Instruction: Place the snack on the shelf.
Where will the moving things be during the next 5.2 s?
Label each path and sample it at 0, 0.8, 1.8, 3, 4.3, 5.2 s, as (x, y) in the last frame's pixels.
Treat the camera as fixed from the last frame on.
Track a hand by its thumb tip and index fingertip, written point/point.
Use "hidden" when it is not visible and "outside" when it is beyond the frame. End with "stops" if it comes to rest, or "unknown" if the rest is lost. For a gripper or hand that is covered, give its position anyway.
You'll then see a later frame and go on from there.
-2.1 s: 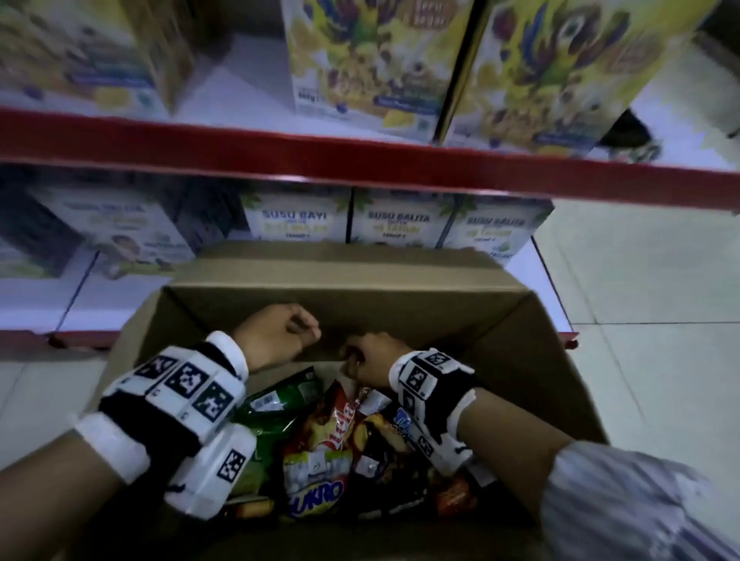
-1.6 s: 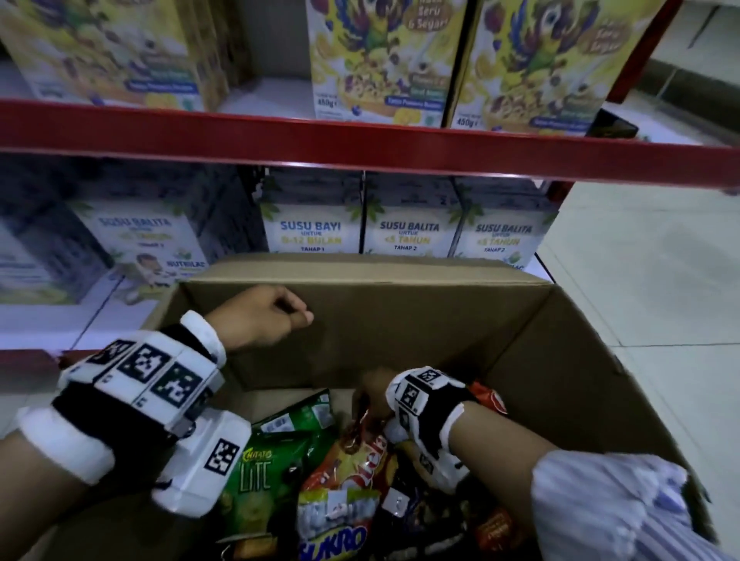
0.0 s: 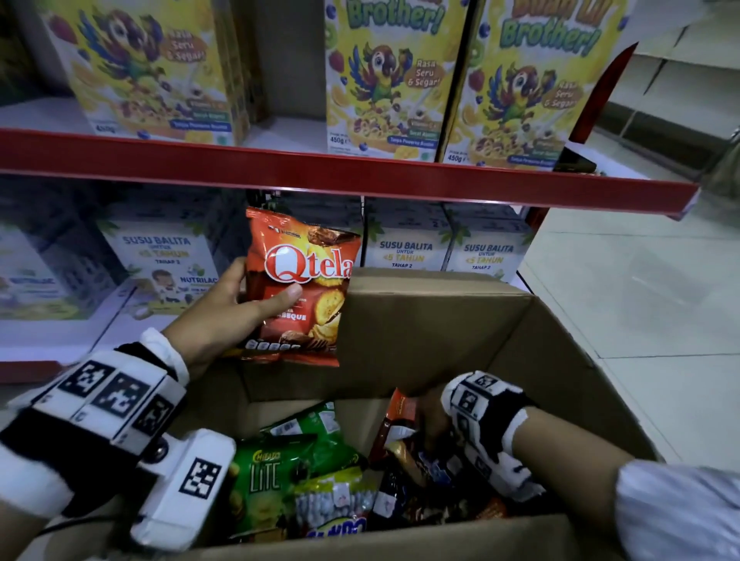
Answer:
red Qtela chips bag: (296, 287) (304, 275) (227, 263) (239, 258) (249, 234) (284, 224)
black TicTac snack packet: (425, 463) (360, 300) (284, 288) (296, 277) (318, 256) (351, 267)
yellow Sukro snack packet: (333, 507) (333, 507) (329, 515) (371, 311) (396, 247) (433, 248)
left hand: (299, 289)/(279, 256) (340, 296)/(317, 252) (273, 283)/(250, 253) (287, 273)/(255, 242) (336, 287)/(322, 249) (335, 281)/(326, 247)
right hand: (421, 434)/(420, 425) (362, 270)/(375, 249) (352, 513)/(349, 483) (375, 270)/(366, 277) (397, 244)/(397, 241) (438, 243)/(414, 237)

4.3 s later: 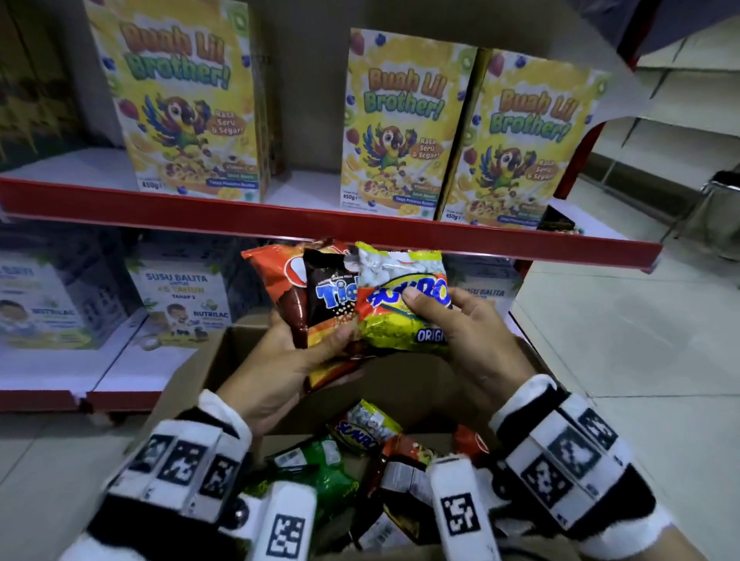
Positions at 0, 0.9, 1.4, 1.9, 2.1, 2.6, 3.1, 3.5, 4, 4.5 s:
red Qtela chips bag: (289, 295) (303, 296) (298, 300) (285, 248) (271, 94) hidden hidden hidden hidden hidden
black TicTac snack packet: (333, 303) (359, 320) (323, 321) (323, 311) (314, 210) outside hidden hidden hidden hidden
yellow Sukro snack packet: (402, 298) (433, 296) (379, 317) (396, 256) (421, 87) hidden hidden hidden hidden hidden
left hand: (350, 333)/(335, 295) (348, 326)/(337, 292) (326, 316)/(323, 295) (338, 257)/(322, 250) (332, 68)/(317, 101) unknown
right hand: (404, 296)/(403, 291) (438, 295)/(416, 286) (387, 330)/(385, 311) (395, 250)/(398, 241) (428, 57)/(424, 81) unknown

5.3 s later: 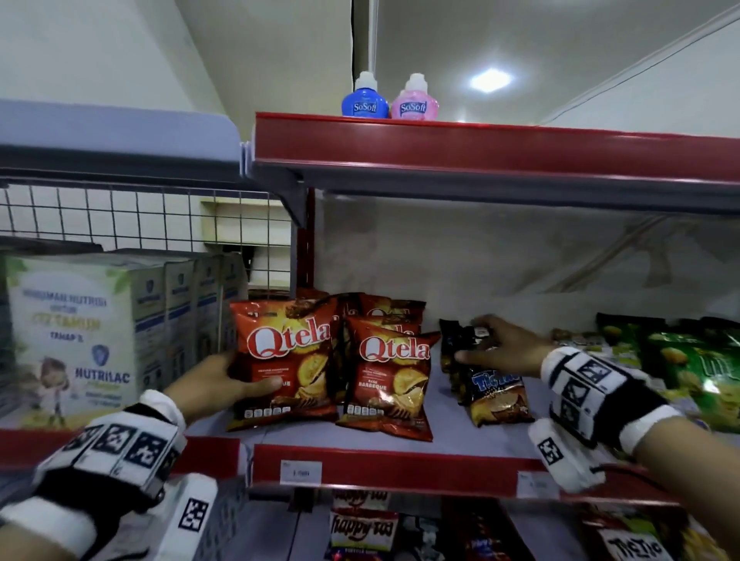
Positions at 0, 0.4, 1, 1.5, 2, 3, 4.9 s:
red Qtela chips bag: (287, 361) (304, 368) (304, 374) (304, 376) (304, 376) hidden hidden
left hand: (280, 383)/(269, 352) (294, 388)/(286, 357) (289, 384)/(245, 344) (396, 407)/(396, 409) outside outside outside
right hand: (460, 359)/(478, 324) (409, 396)/(441, 320) (411, 385)/(454, 312) (496, 393)/(493, 399) outside outside unknown

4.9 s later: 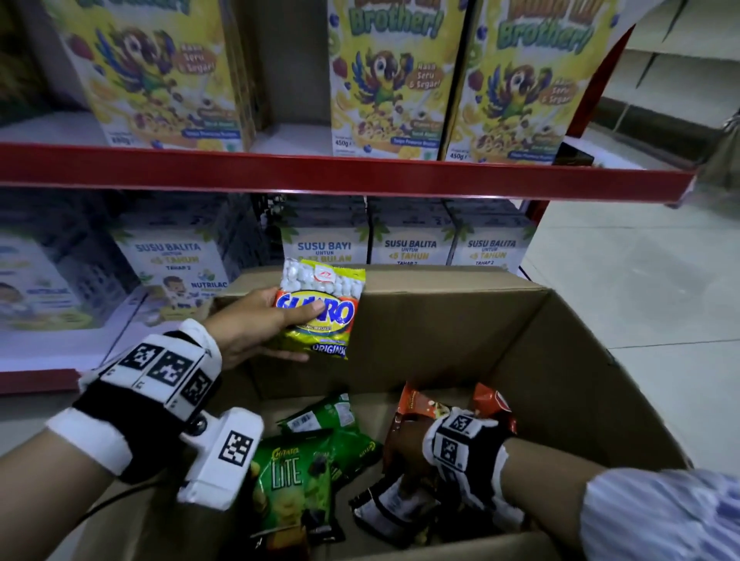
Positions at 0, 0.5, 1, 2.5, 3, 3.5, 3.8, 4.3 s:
yellow Sukro snack packet: (320, 308) (296, 282) (270, 235) (279, 275) (267, 238) (230, 214) (220, 204) (255, 214)
black TicTac snack packet: (393, 507) (384, 256) (317, 232) (326, 293) (313, 271) (292, 229) (242, 188) (283, 227)
red Qtela chips bag: (416, 416) (416, 416) (416, 416) (428, 452) (398, 363) (410, 169) (361, 214) (393, 284)
left hand: (324, 304)/(324, 298) (303, 266)/(306, 262) (315, 240)/(324, 241) (320, 297)/(318, 282) (310, 266)/(304, 253) (285, 213)/(298, 226) (305, 197)/(324, 217) (321, 242)/(325, 226)

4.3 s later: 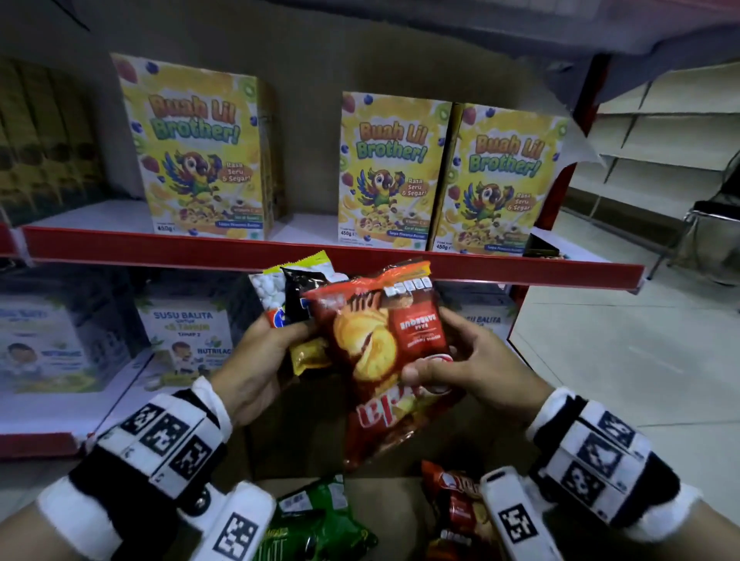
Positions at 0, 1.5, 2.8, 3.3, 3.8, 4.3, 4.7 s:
yellow Sukro snack packet: (275, 295) (259, 249) hidden hidden hidden hidden hidden
black TicTac snack packet: (305, 315) (307, 268) hidden hidden hidden hidden hidden
red Qtela chips bag: (385, 356) (408, 249) hidden hidden hidden outside outside
left hand: (326, 318)/(330, 304) (314, 266)/(318, 250) unknown
right hand: (407, 376)/(402, 308) (444, 274)/(484, 228) unknown

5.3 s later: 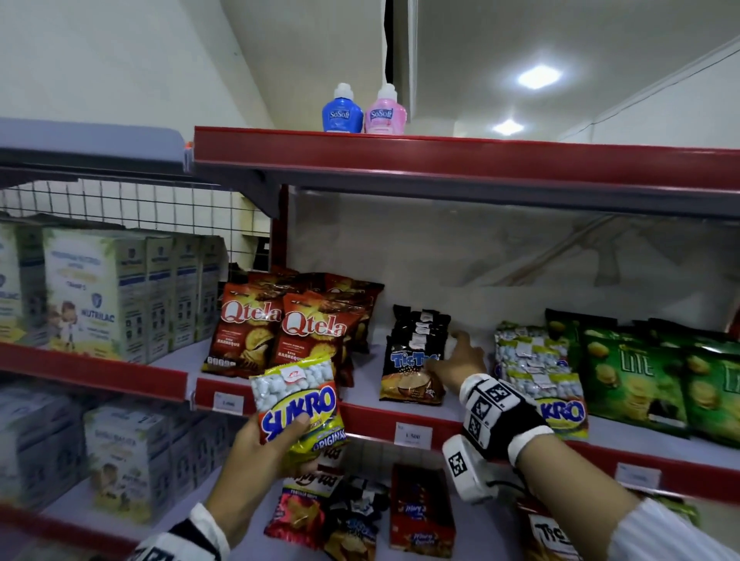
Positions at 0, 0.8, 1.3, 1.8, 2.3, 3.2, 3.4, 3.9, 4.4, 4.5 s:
yellow Sukro snack packet: (299, 408) (546, 396) (552, 401) (555, 404) (554, 419) hidden hidden hidden hidden hidden
left hand: (307, 419)/(305, 402) (453, 394)/(452, 390) (461, 404)/(459, 409) (466, 416)/(463, 419) (435, 500)/(437, 501) outside outside outside outside outside
right hand: (424, 362)/(451, 335) (561, 398)/(567, 354) (556, 402)/(574, 366) (571, 408)/(591, 374) (539, 505)/(543, 512) outside outside outside outside outside

